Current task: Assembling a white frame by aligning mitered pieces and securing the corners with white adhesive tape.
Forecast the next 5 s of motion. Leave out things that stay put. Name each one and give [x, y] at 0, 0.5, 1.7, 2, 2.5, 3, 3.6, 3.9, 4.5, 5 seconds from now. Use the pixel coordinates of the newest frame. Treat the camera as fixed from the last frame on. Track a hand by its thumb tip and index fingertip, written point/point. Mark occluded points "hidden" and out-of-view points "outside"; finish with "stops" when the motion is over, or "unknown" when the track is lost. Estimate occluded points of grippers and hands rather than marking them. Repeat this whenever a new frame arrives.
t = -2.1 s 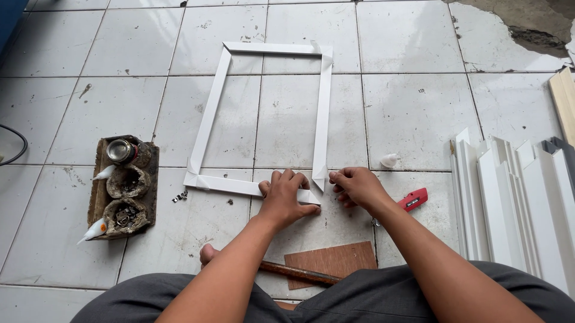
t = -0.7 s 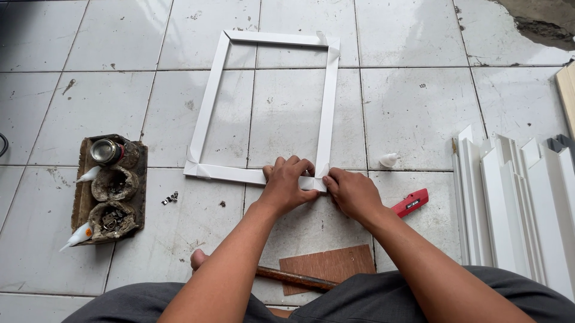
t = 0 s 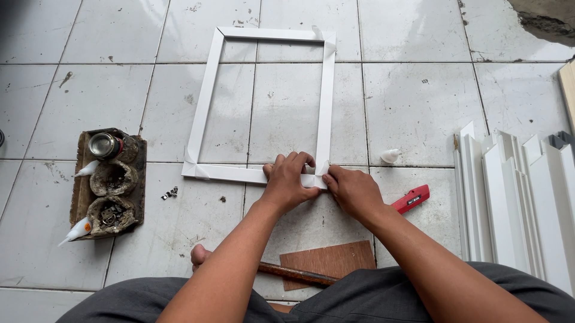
small white glue bottle: [391, 156] [391, 156] [391, 156] [396, 156] [345, 196] [340, 204] stops
left hand: [319, 189]/[313, 167] [319, 190]/[331, 166] [318, 188]/[328, 173] stops
right hand: [327, 173]/[333, 185] [328, 175]/[331, 187] [428, 161]/[426, 169] [391, 163]/[410, 139] [344, 204]/[347, 196] [339, 212]/[348, 210] stops

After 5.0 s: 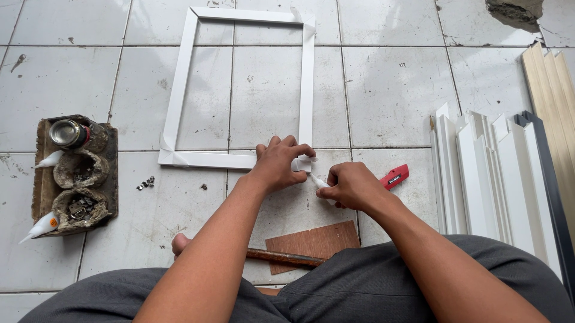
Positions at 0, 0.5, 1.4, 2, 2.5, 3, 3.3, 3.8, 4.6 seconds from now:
small white glue bottle: [322, 185] [322, 185] [380, 132] [380, 135] stops
red utility knife: [388, 180] [388, 180] [388, 180] [388, 180] [388, 180] [388, 180] [369, 199] [317, 184] [316, 176]
left hand: [302, 173]/[312, 157] [302, 172]/[313, 157] [302, 173]/[313, 158] [303, 172]/[314, 157] [303, 173]/[313, 157] [304, 173]/[313, 156] [302, 173]/[313, 156] [288, 179]/[303, 163] [288, 179]/[303, 164]
right hand: [322, 193]/[330, 194] [322, 194]/[330, 194] [375, 138]/[385, 131] [379, 148]/[390, 124] [370, 190]/[354, 179] [313, 173]/[319, 170] [370, 184]/[350, 176] [325, 184]/[325, 180] [319, 180]/[322, 174]

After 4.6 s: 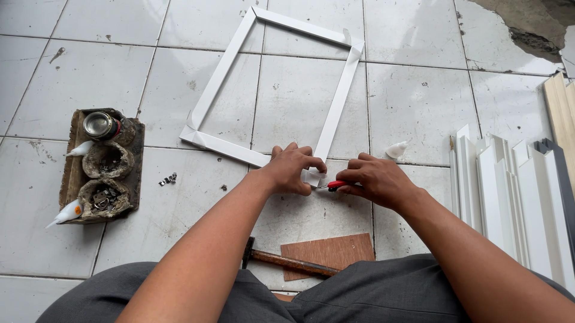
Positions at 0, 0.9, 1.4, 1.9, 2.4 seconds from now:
white rectangular mitered frame: [337, 108] [341, 121] [352, 128] [371, 143] [370, 151]
red utility knife: [341, 185] [368, 217] [408, 218] stops
left hand: [307, 187]/[323, 173] [307, 200]/[326, 184] [283, 189]/[300, 178] [286, 216]/[295, 180] [310, 207]/[285, 196]
right hand: [338, 190]/[341, 184] [369, 220]/[367, 192] [335, 211]/[344, 199] [337, 193]/[337, 200] [336, 191]/[330, 200]

